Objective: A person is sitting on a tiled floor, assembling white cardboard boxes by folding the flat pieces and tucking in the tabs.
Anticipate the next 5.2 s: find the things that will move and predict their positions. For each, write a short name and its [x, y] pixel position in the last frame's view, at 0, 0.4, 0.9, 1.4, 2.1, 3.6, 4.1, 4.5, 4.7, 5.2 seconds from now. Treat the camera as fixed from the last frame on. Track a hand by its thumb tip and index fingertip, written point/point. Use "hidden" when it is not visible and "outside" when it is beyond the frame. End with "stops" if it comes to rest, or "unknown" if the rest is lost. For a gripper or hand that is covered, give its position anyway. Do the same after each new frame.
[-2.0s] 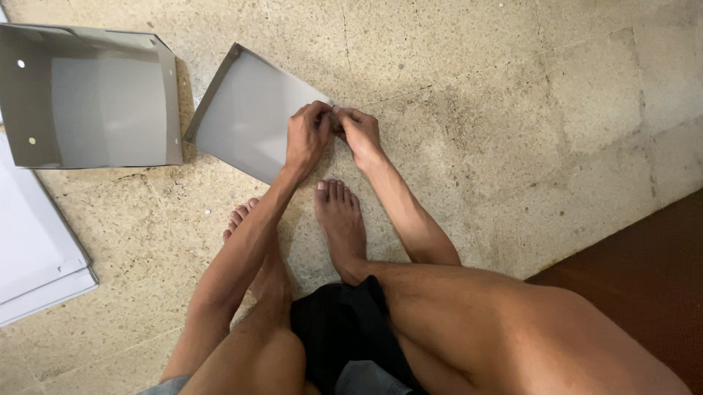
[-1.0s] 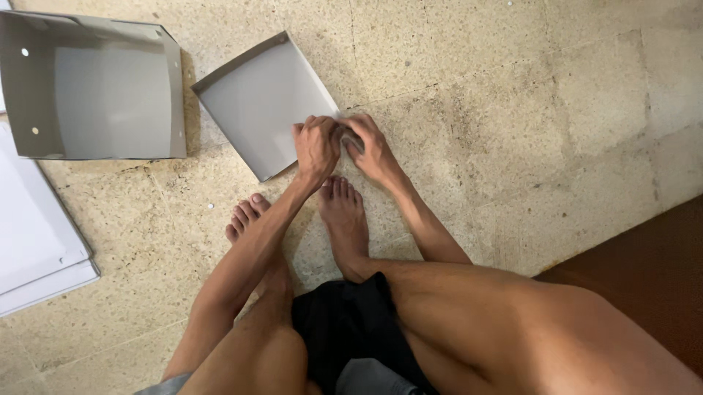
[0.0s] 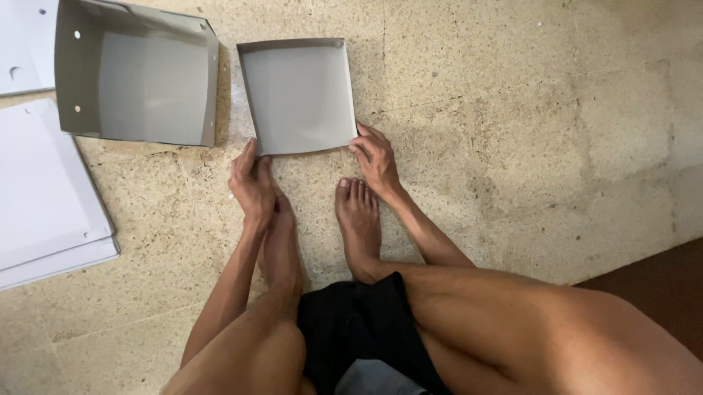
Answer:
shallow white cardboard box lid: [298, 97] [297, 94] [300, 92] [299, 93] [301, 89] [319, 158] [332, 122] [330, 105] [322, 98] [297, 104]
deep cardboard box base with holes: [139, 75] [139, 75] [139, 75] [139, 75] [139, 75] [139, 75] [139, 75] [240, 110] [257, 122] [300, 178]
left hand: [268, 159]/[255, 139] [268, 156]/[256, 143] [267, 156]/[262, 146] [265, 157]/[262, 148] [265, 139]/[250, 130] [255, 131]/[255, 120] [57, 91]/[30, 68] [193, 139]/[182, 110] [223, 139]/[217, 113] [228, 145]/[240, 138]
right hand: [351, 146]/[350, 146] [352, 145]/[349, 141] [354, 143]/[356, 133] [354, 141]/[362, 122] [351, 131]/[360, 117] [376, 135]/[345, 151] [385, 128]/[360, 128] [378, 109]/[364, 104] [371, 96]/[362, 88] [350, 91]/[348, 80]

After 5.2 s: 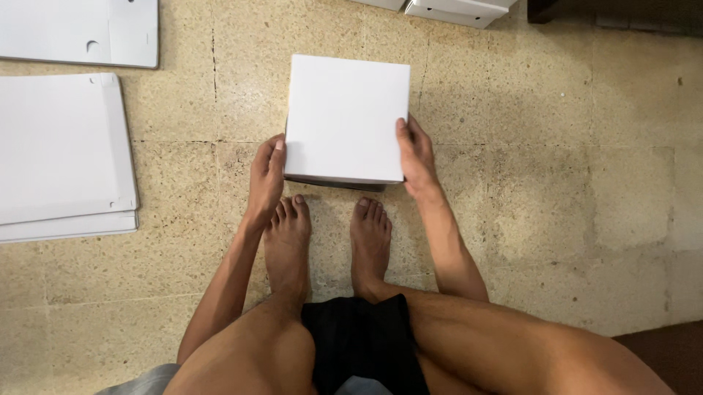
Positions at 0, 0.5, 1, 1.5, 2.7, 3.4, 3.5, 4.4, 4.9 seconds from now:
shallow white cardboard box lid: [347, 120] [349, 128] [350, 131] [350, 130] [350, 149] [349, 147] [348, 148] [345, 150] [347, 164]
deep cardboard box base with holes: [336, 184] [336, 184] hidden hidden hidden hidden hidden [289, 169] [294, 160]
left hand: [278, 144]/[288, 140] [302, 157]/[294, 145] [305, 169]/[297, 157] [310, 163]/[299, 152] [324, 87]/[319, 95] [325, 88]/[326, 80] [315, 81]/[319, 78] [334, 77]/[343, 71] [334, 129]/[302, 107]
right hand: [399, 117]/[396, 108] [392, 136]/[403, 128] [401, 144]/[413, 125] [396, 148]/[406, 128] [389, 98]/[389, 109] [381, 95]/[381, 109] [377, 94]/[379, 107] [401, 110]/[382, 120] [393, 117]/[380, 127]

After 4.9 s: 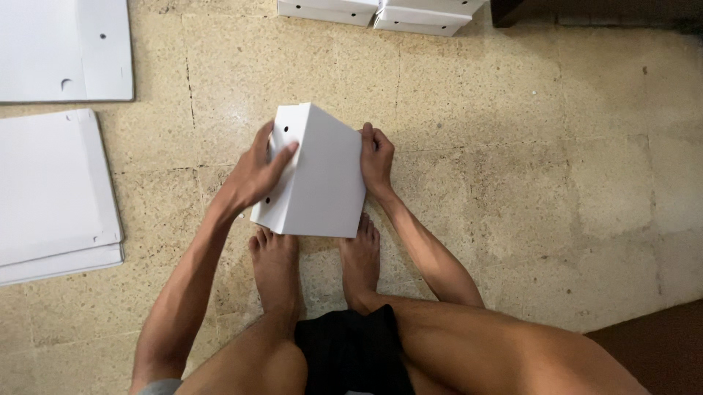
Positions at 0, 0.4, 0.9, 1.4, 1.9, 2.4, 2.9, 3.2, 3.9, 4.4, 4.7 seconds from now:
shallow white cardboard box lid: [326, 176] [298, 160] [302, 108] [315, 52] outside outside outside stops
deep cardboard box base with holes: [275, 176] hidden hidden hidden outside outside outside stops
left hand: [305, 143]/[275, 124] [267, 164]/[234, 138] [255, 123]/[234, 114] [292, 92]/[250, 106] outside outside [98, 86]/[85, 76] [96, 124]/[61, 101] [79, 120]/[63, 118] [89, 118]/[66, 107] [76, 118]/[71, 115]
right hand: [368, 126]/[357, 137] [354, 121]/[357, 119] [352, 130]/[363, 103] [348, 95]/[368, 68] [357, 154]/[360, 137] [354, 163]/[357, 146] [345, 172]/[348, 158] [336, 177]/[340, 162] stops

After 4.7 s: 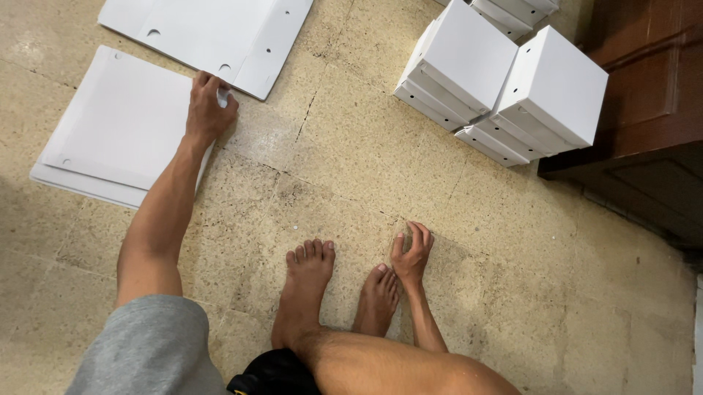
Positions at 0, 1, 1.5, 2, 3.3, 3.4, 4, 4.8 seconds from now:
small flat cardboard lid blank: [132, 121] [104, 125] [170, 116] [268, 102] [348, 193] [303, 159] [120, 126] [127, 130]
left hand: [230, 96]/[228, 91] [202, 114]/[196, 106] unknown
right hand: [401, 234]/[407, 223] [405, 238]/[409, 225] [408, 238]/[411, 225] [421, 229]/[416, 225] [421, 211]/[422, 201] [410, 217]/[407, 206] [389, 232]/[382, 226] [383, 245]/[377, 235]

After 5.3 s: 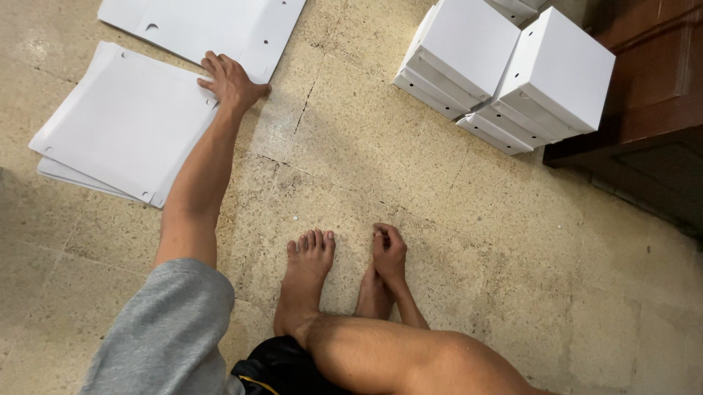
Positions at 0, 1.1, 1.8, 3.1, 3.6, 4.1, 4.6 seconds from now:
large cardboard box blank with holes and tabs: [203, 24] [203, 24] [207, 10] [211, 2] outside outside outside
left hand: [270, 89]/[223, 64] [270, 84]/[216, 48] [243, 54]/[245, 56] [247, 51]/[251, 58] [242, 26]/[257, 6] outside unknown
right hand: [379, 233]/[374, 225] [379, 233]/[375, 227] [380, 231]/[374, 225] [376, 232]/[371, 223] [455, 166]/[449, 153] [342, 75]/[337, 69] [234, 39]/[236, 2]

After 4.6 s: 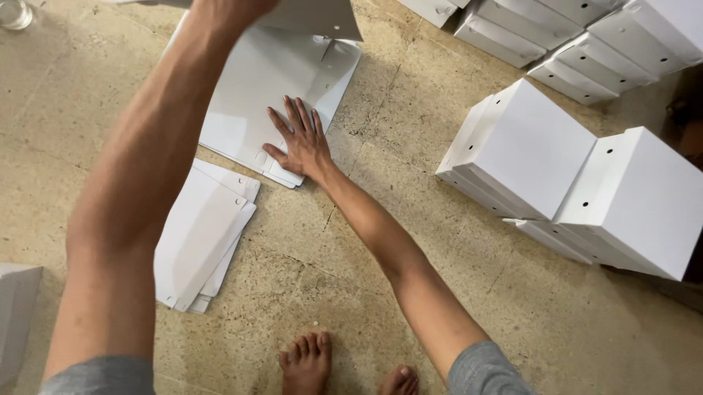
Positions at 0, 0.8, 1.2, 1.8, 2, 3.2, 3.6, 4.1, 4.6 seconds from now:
large cardboard box blank with holes and tabs: [222, 56] [222, 26] [215, 103] [390, 246] [434, 286] [420, 321] [418, 327] [417, 349] [402, 340]
right hand: [264, 144]/[269, 106] [297, 115]/[296, 97] [395, 140]/[400, 106] [493, 247]/[482, 255] [525, 288]/[510, 298] [486, 322]/[480, 308] [480, 311]/[474, 310] [483, 321]/[477, 326] [465, 310]/[462, 320]

